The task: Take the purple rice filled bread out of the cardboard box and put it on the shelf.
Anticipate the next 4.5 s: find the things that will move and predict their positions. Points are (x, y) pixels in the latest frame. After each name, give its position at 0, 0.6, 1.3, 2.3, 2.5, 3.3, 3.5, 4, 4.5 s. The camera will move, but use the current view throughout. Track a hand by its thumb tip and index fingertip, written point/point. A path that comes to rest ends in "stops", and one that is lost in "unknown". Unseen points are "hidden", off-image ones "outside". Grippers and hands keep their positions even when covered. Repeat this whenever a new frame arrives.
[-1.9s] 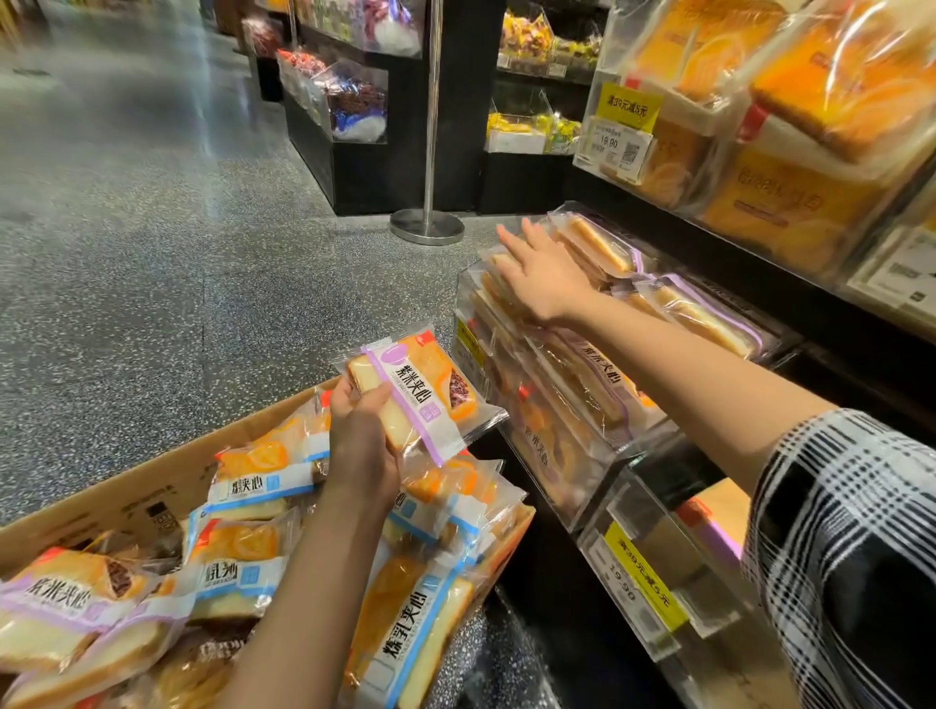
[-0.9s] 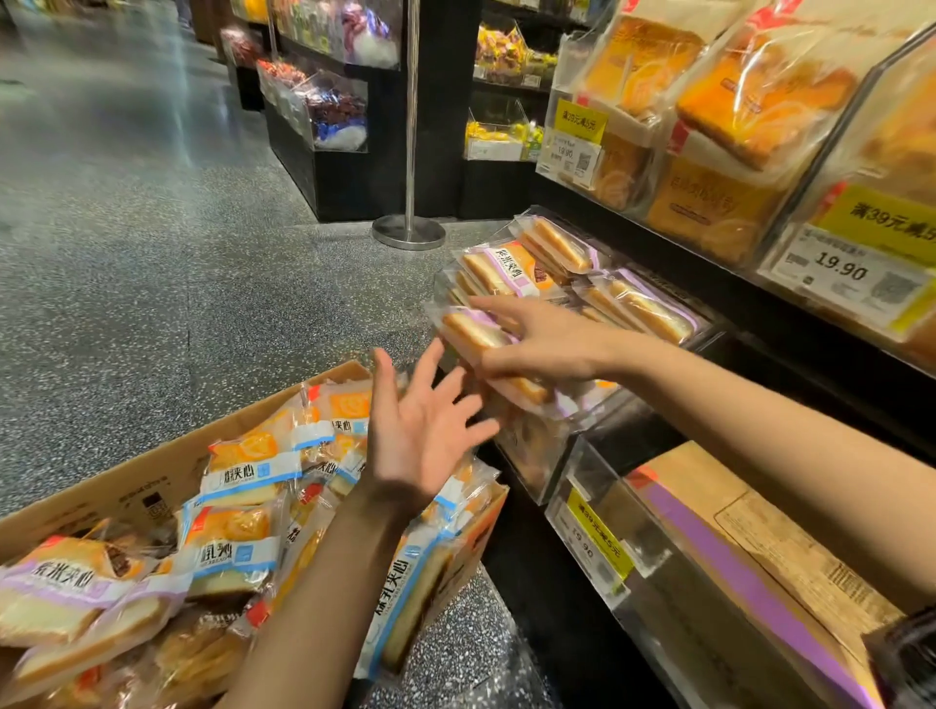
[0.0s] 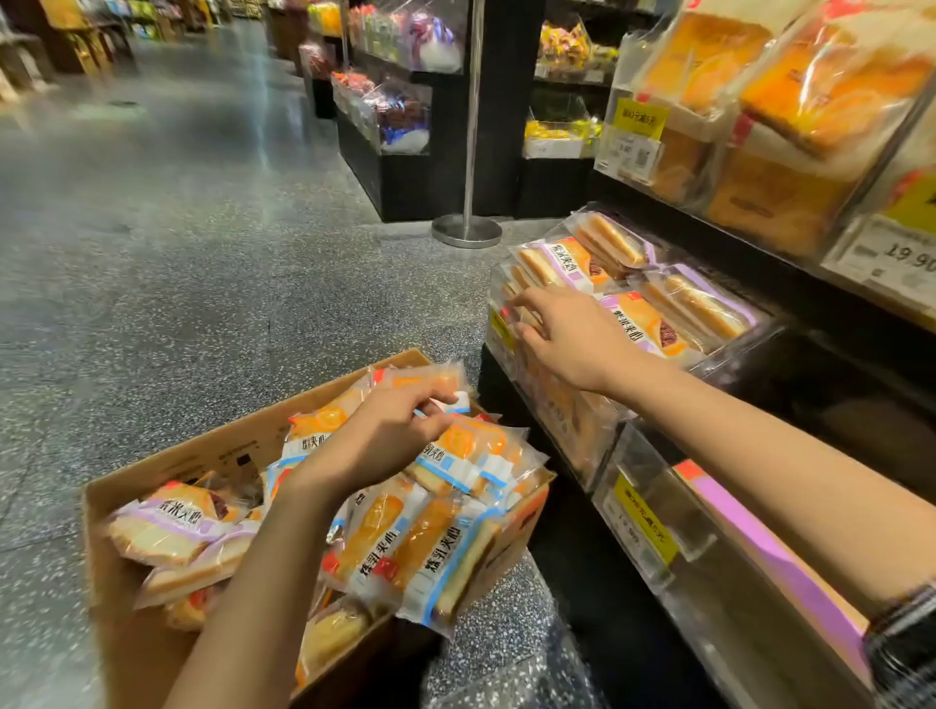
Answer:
purple-label purple rice bread packet: (173, 522) (176, 521) (188, 518) (84, 553) (92, 553) (333, 392) (404, 367) (479, 357) (476, 353)
purple-label purple rice bread packet: (205, 566) (205, 566) (205, 566) (204, 557) (200, 550) (445, 366) (514, 346) (589, 319) (578, 254)
left hand: (450, 412)/(462, 402) (142, 532)/(152, 518) (92, 525)/(70, 524) outside/(10, 528) outside/(16, 535) (309, 395)/(321, 388) (392, 368)/(379, 370) (489, 372)/(437, 346) (489, 362)/(438, 347)
right hand: (515, 319)/(515, 296) (251, 500)/(257, 478) (173, 538)/(199, 520) (209, 579)/(207, 533) (204, 582)/(224, 533) (431, 335)/(452, 364) (492, 289)/(519, 323) (572, 276)/(599, 301) (561, 229)/(589, 243)

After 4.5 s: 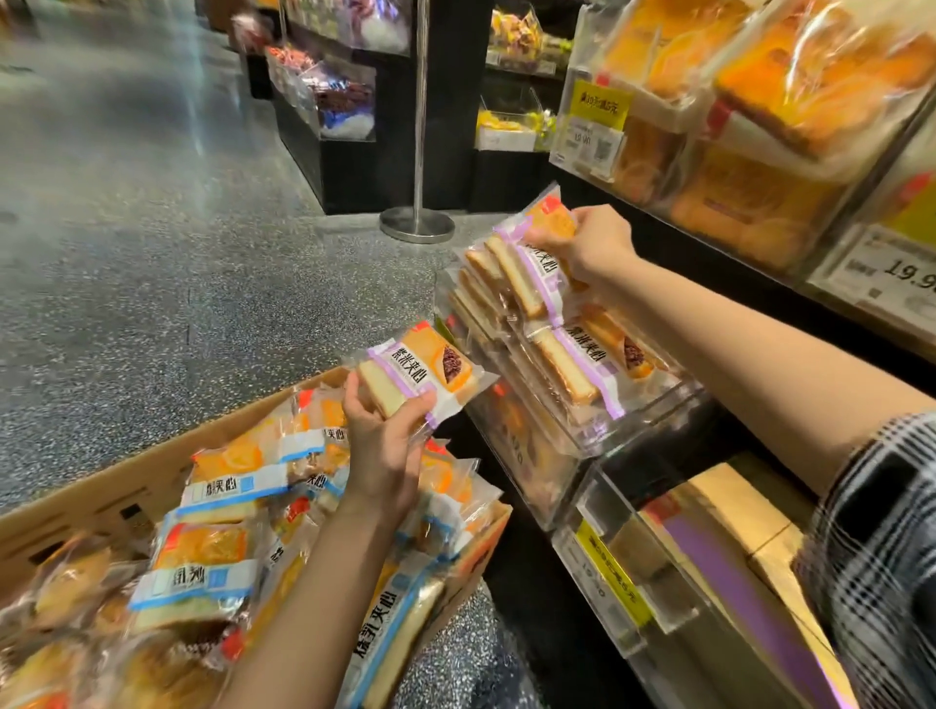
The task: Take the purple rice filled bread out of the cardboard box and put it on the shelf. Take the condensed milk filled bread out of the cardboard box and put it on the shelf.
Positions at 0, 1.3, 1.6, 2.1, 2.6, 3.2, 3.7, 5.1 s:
purple-label purple rice bread packet: (418, 376) (430, 384) (434, 368) (566, 287) (585, 299) (620, 321) (615, 330) (615, 330)
purple-label purple rice bread packet: (534, 260) (506, 254) (516, 255) stops
blue-label condensed milk bread packet: (388, 629) (388, 629) (388, 629) (388, 629) (388, 629) (388, 629) (388, 629) (125, 511)
left hand: (431, 389)/(372, 369) (420, 395)/(368, 355) (369, 365)/(399, 336) (470, 377)/(475, 345) (494, 386)/(505, 356) (458, 414)/(468, 396) (320, 544)/(329, 540) (191, 497)/(156, 491)
right hand: (514, 230)/(546, 246) (471, 252)/(472, 214) (393, 385)/(436, 304) (541, 279)/(539, 253) (586, 320)/(591, 311) (521, 310)/(545, 271) (392, 555)/(414, 568) (378, 472)/(419, 474)

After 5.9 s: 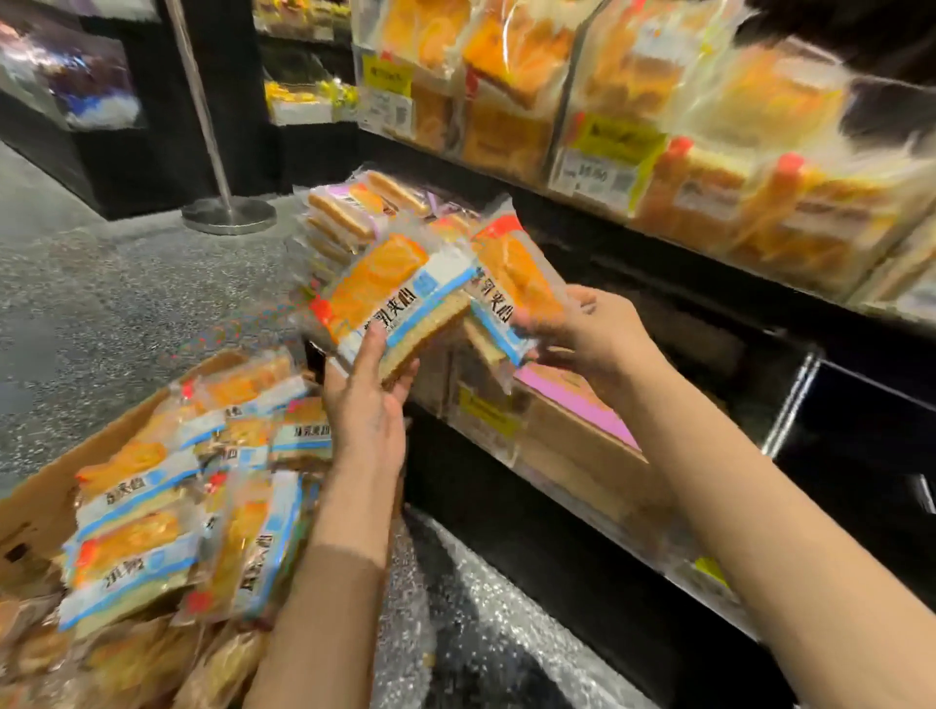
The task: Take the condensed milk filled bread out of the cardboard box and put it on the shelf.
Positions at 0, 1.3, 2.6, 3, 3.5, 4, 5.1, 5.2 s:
blue-label condensed milk bread packet: (512, 285) (606, 468) (614, 486) stops
blue-label condensed milk bread packet: (392, 297) (546, 316) (572, 327) (533, 410) (529, 421) hidden (526, 427) (526, 427)
left hand: (381, 330)/(363, 325) (535, 339)/(504, 321) (462, 343)/(466, 335) (456, 362)/(465, 359) (482, 374)/(493, 379) (379, 394)/(377, 402) (245, 466)/(239, 443) (245, 451)/(224, 425)
right hand: (507, 329)/(520, 315) (631, 448)/(637, 433) (578, 333)/(593, 302) (533, 395)/(532, 378) (536, 353)/(541, 393) (411, 345)/(405, 353) (327, 471)/(348, 430) (327, 460)/(336, 424)

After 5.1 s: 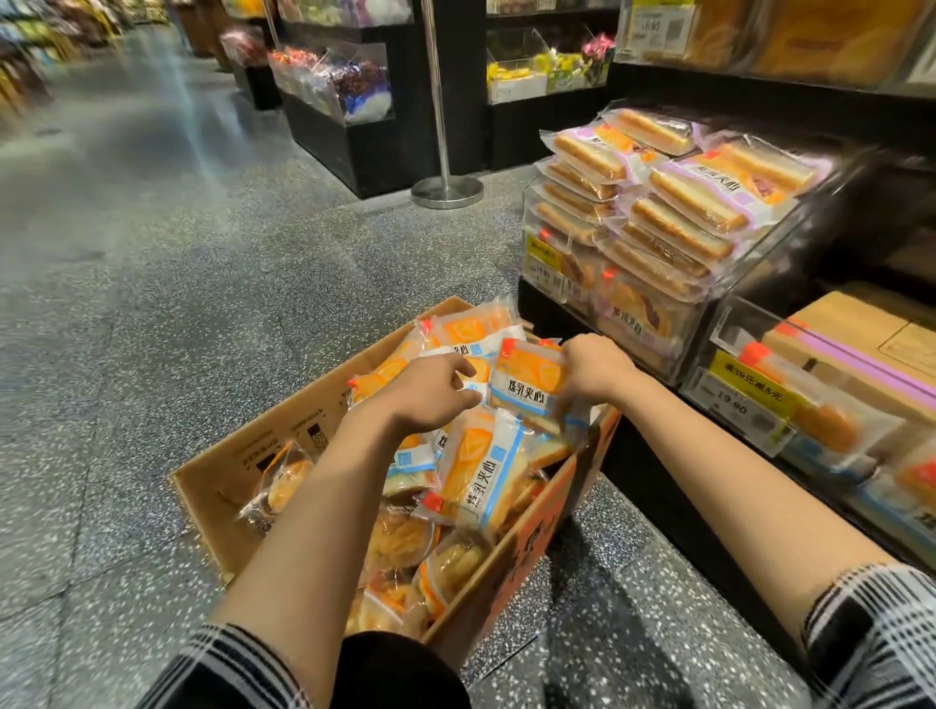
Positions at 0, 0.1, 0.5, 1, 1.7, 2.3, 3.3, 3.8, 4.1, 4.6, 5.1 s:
blue-label condensed milk bread packet: (529, 380) (526, 369) (459, 339) (429, 360) (668, 247) (756, 200) outside outside outside outside outside
blue-label condensed milk bread packet: (483, 465) (483, 465) (483, 465) (481, 470) (888, 267) (893, 324) (883, 292) stops
left hand: (481, 392)/(473, 372) (483, 378)/(462, 354) (459, 332)/(437, 339) (433, 348)/(399, 351) (654, 251)/(635, 260) (741, 199)/(697, 217) outside/(917, 297) (906, 329)/(866, 296) (916, 330)/(919, 329) (615, 404)/(620, 402) (372, 452)/(359, 435)
right hand: (546, 416)/(570, 379) (549, 404)/(562, 370) (501, 385)/(502, 349) (491, 469)/(502, 440) outside/(918, 250) (859, 324)/(847, 300) outside (929, 390)/outside outside (673, 294)/(667, 317) (495, 420)/(495, 431)

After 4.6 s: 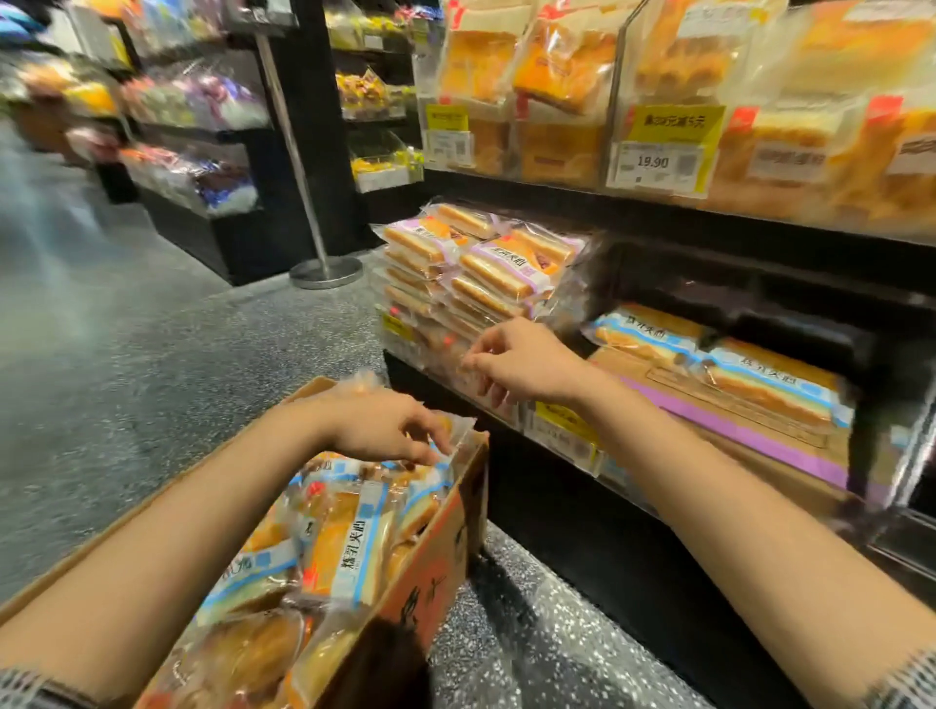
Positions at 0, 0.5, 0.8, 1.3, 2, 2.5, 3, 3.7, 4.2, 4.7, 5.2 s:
blue-label condensed milk bread packet: (252, 567) (252, 567) (239, 563) (258, 476) (387, 438) (383, 428) (509, 286) (606, 359) (606, 367) (599, 363) (593, 360)
blue-label condensed milk bread packet: (347, 538) (347, 538) (347, 538) (347, 538) (344, 548) (327, 510) (430, 381) (502, 351) (501, 351) (589, 341) (764, 405)
left hand: (441, 460)/(451, 457) (223, 561)/(209, 544) (208, 569)/(197, 580) (235, 458)/(243, 453) (335, 554)/(308, 553) (310, 522)/(287, 494) (388, 356)/(378, 360) (459, 339)/(455, 358) (462, 338)/(448, 363) (548, 315)/(524, 320) (677, 388)/(679, 376)
right hand: (472, 357)/(474, 376) (344, 497)/(349, 508) (333, 509)/(333, 519) (280, 486)/(328, 431) (399, 436)/(407, 439) (394, 423)/(397, 428) (537, 287)/(534, 302) (634, 354)/(684, 339) (582, 318)/(587, 324) (604, 332)/(635, 263) (796, 400)/(800, 372)

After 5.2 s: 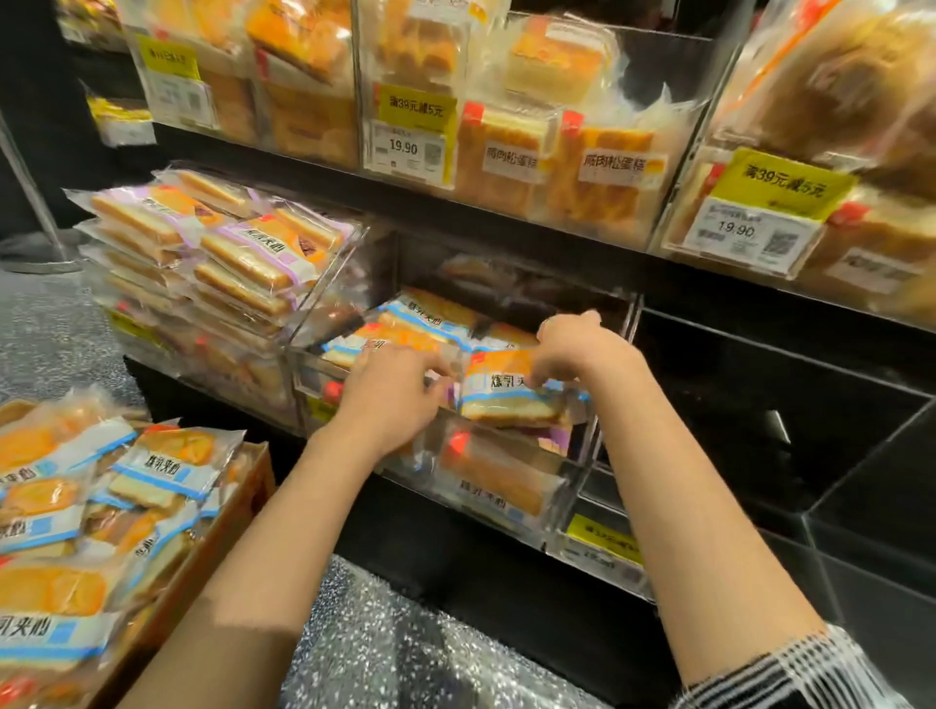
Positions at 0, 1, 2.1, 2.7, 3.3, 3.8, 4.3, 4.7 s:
blue-label condensed milk bread packet: (512, 384) (475, 403) stops
blue-label condensed milk bread packet: outside outside outside outside outside outside (79, 442) (278, 380)
blue-label condensed milk bread packet: hidden hidden outside outside (23, 615) (32, 535) (167, 406) (323, 331)
left hand: (445, 375)/(449, 363) (288, 435)/(311, 424) outside outside outside outside (39, 373)/(24, 394) (250, 335)/(244, 343)
right hand: (538, 377)/(545, 351) (336, 308)/(315, 302) outside outside (21, 630)/(65, 566) (12, 557)/(46, 494) (166, 411)/(144, 362) (291, 345)/(303, 271)

